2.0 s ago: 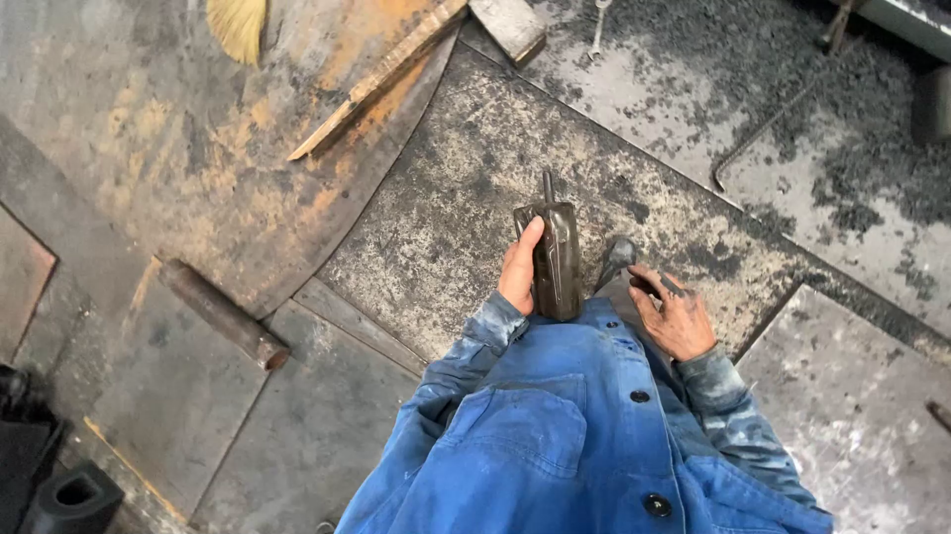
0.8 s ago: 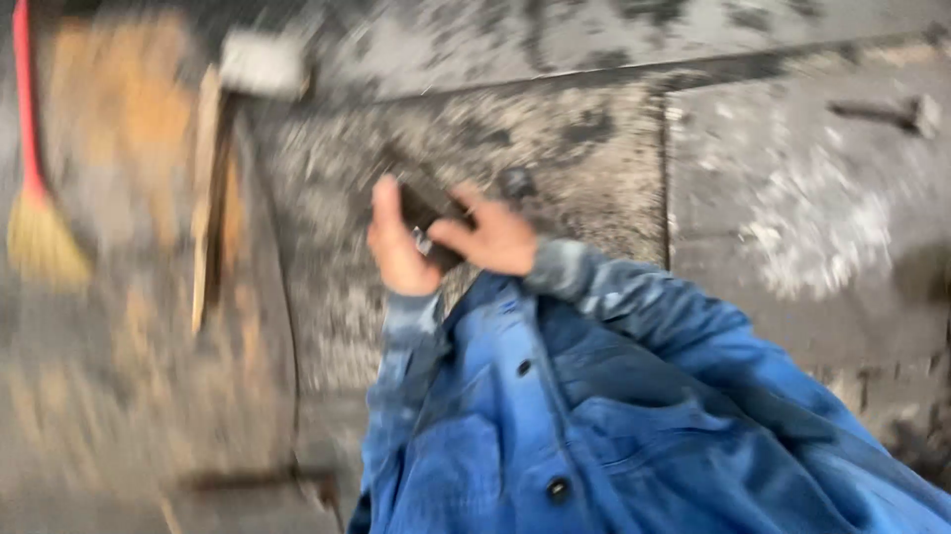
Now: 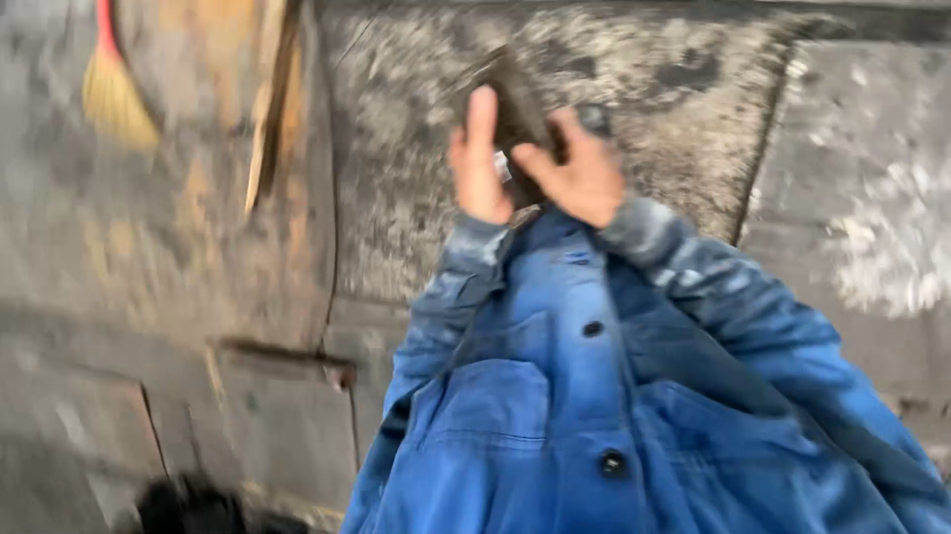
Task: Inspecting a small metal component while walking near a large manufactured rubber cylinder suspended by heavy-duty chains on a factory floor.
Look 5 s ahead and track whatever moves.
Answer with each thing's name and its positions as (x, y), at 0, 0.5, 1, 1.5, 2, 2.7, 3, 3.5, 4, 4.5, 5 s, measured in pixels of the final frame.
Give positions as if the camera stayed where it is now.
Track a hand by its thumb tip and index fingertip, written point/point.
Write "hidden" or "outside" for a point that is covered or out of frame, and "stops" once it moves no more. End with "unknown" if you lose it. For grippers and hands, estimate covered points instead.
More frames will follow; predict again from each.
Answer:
plastic-wrapped remote control with antenna: (514, 131) (523, 125) (524, 123) (521, 134) (515, 140) (513, 141) (515, 145) (521, 150) (522, 153) (530, 152) (535, 151)
left hand: (477, 104)/(501, 96) (491, 103)/(507, 91) (493, 98)/(509, 84) (494, 99)/(509, 91) (484, 105)/(502, 101) (482, 109)/(503, 104) (484, 110)/(506, 106) (490, 114)/(514, 110) (494, 117)/(517, 113) (503, 117)/(524, 112) (507, 115)/(530, 113)
right hand: (520, 152)/(541, 125) (538, 149)/(543, 127) (542, 143)/(552, 127) (535, 155)/(544, 134) (528, 164)/(538, 139) (538, 165)/(547, 114) (549, 148)/(552, 102) (552, 149)/(555, 106) (553, 153)/(557, 111) (559, 153)/(563, 110) (562, 156)/(566, 111)

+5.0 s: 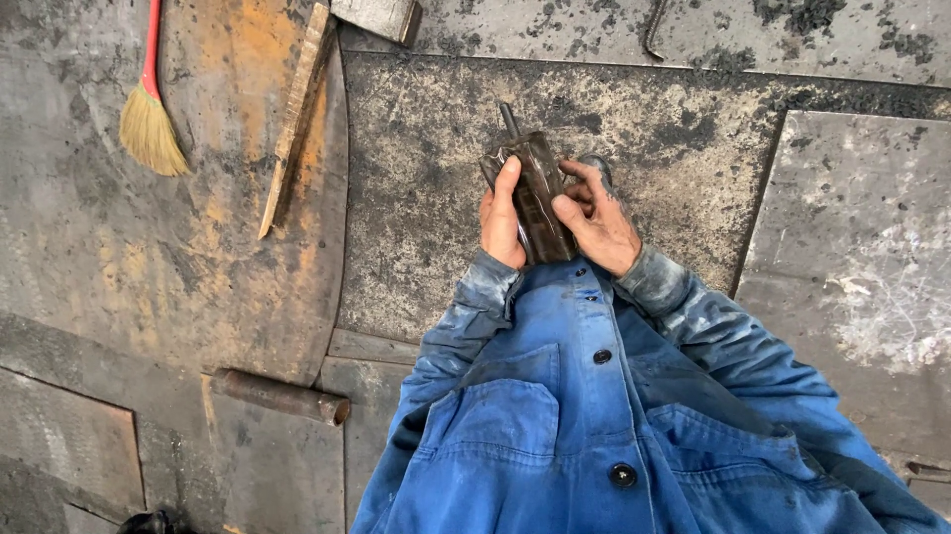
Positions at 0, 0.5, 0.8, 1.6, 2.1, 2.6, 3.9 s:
plastic-wrapped remote control with antenna: (533, 197) (533, 199) (534, 200) (530, 200) (531, 198) (533, 197) (650, 106)
left hand: (509, 165)/(531, 163) (511, 164)/(533, 164) (512, 166)/(535, 166) (508, 167)/(532, 167) (507, 164)/(534, 166) (509, 161)/(537, 164) (644, 55)/(657, 75)
right hand: (558, 203)/(563, 164) (560, 204)/(565, 166) (561, 206)/(564, 168) (558, 206)/(560, 167) (556, 205)/(558, 168) (557, 204)/(559, 166) (718, 95)/(741, 65)

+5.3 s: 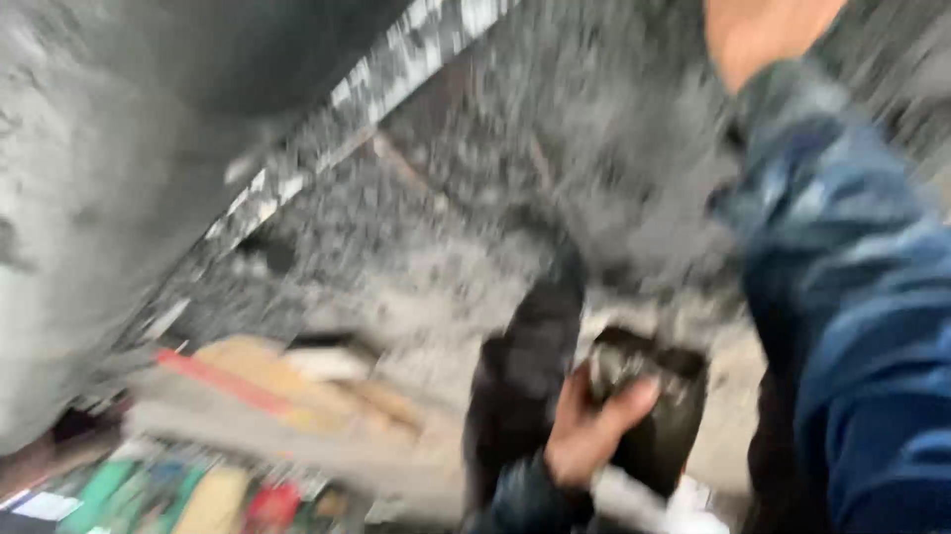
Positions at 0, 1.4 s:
plastic-wrapped remote control with antenna: (651, 408) outside
left hand: (641, 382)/(641, 355) outside

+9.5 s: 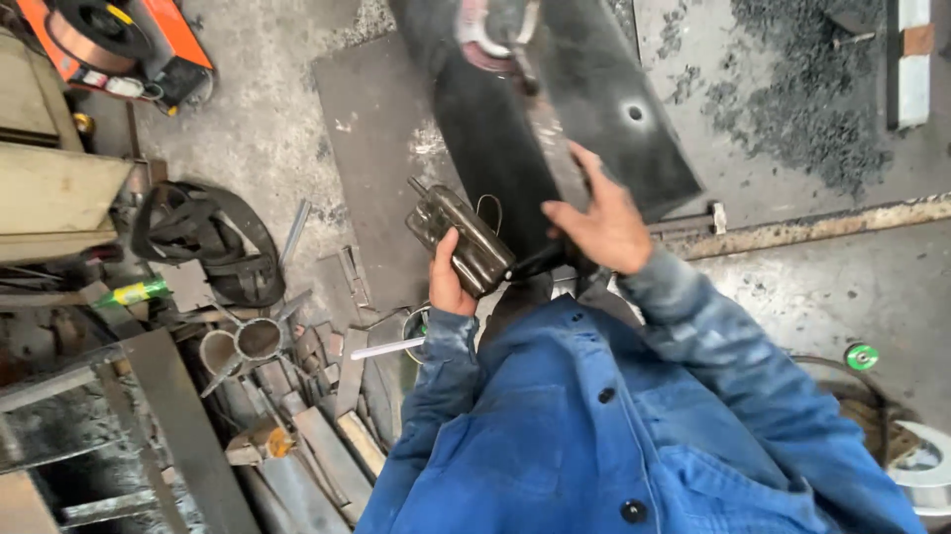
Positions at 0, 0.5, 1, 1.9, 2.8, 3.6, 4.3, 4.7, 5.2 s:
plastic-wrapped remote control with antenna: (462, 240) (455, 272) (427, 264) (407, 251) (400, 246) (379, 259) (325, 287) (310, 307) (278, 330)
large black rubber cylinder: (538, 104) (513, 120) (492, 140) (552, 200) hidden (486, 178) (426, 210) (392, 231) (368, 248)
steel lifting bracket: (562, 163) (538, 163) (548, 168) (642, 180) hidden (519, 171) (405, 225) (373, 248) (338, 270)
hoist chain with red hook: (490, 37) (458, 49) (467, 65) hidden hidden hidden hidden hidden hidden
left hand: (451, 233)/(463, 223) (441, 266)/(459, 257) (416, 257)/(426, 243) (397, 250)/(405, 230) (391, 247)/(393, 223) (371, 257)/(370, 232) (320, 288)/(316, 266) (304, 306)/(303, 285) (266, 331)/(277, 308)
right hand: (547, 207)/(563, 137) (529, 199)/(546, 146) (547, 209)/(558, 163) (645, 216)/(650, 175) unknown

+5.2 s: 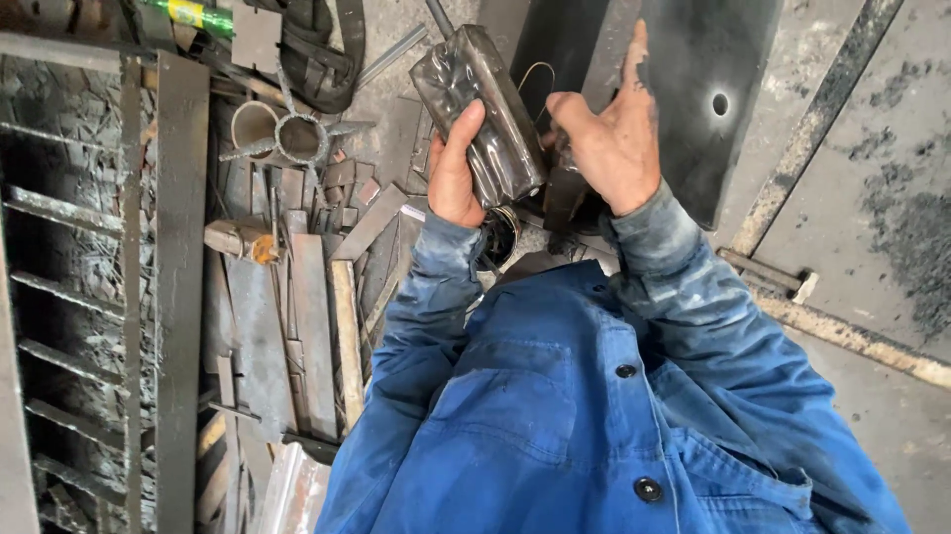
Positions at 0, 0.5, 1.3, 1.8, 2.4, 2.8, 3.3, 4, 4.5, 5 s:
plastic-wrapped remote control with antenna: (480, 117) (478, 118) (488, 163) (507, 173) (509, 181) (527, 185) (554, 170) (587, 30) outside outside
large black rubber cylinder: (661, 82) (634, 73) (644, 33) (664, 25) outside outside outside outside outside outside
steel lifting bracket: (599, 89) (600, 92) (617, 86) (660, 89) (722, 94) (746, 74) (760, 111) (772, 174) (762, 207) (743, 157)
hoist chain with red hook: hidden hidden outside outside outside outside outside (795, 85) (785, 144) (762, 76)
left hand: (476, 108)/(489, 92) (465, 96)/(482, 81) (471, 132)/(495, 132) (496, 146)/(510, 139) (497, 156)/(503, 150) (519, 156)/(522, 148) (549, 142)/(553, 136) outside outside outside
right hand: (565, 100)/(643, 20) (560, 108)/(633, 21) (584, 113)/(629, 36) (632, 125)/(673, 62) (692, 131)/(732, 80) (720, 108)/(761, 88) (733, 141)/(770, 129) (748, 200)/(789, 188) (733, 219)/(756, 250) (715, 175)/(739, 199)

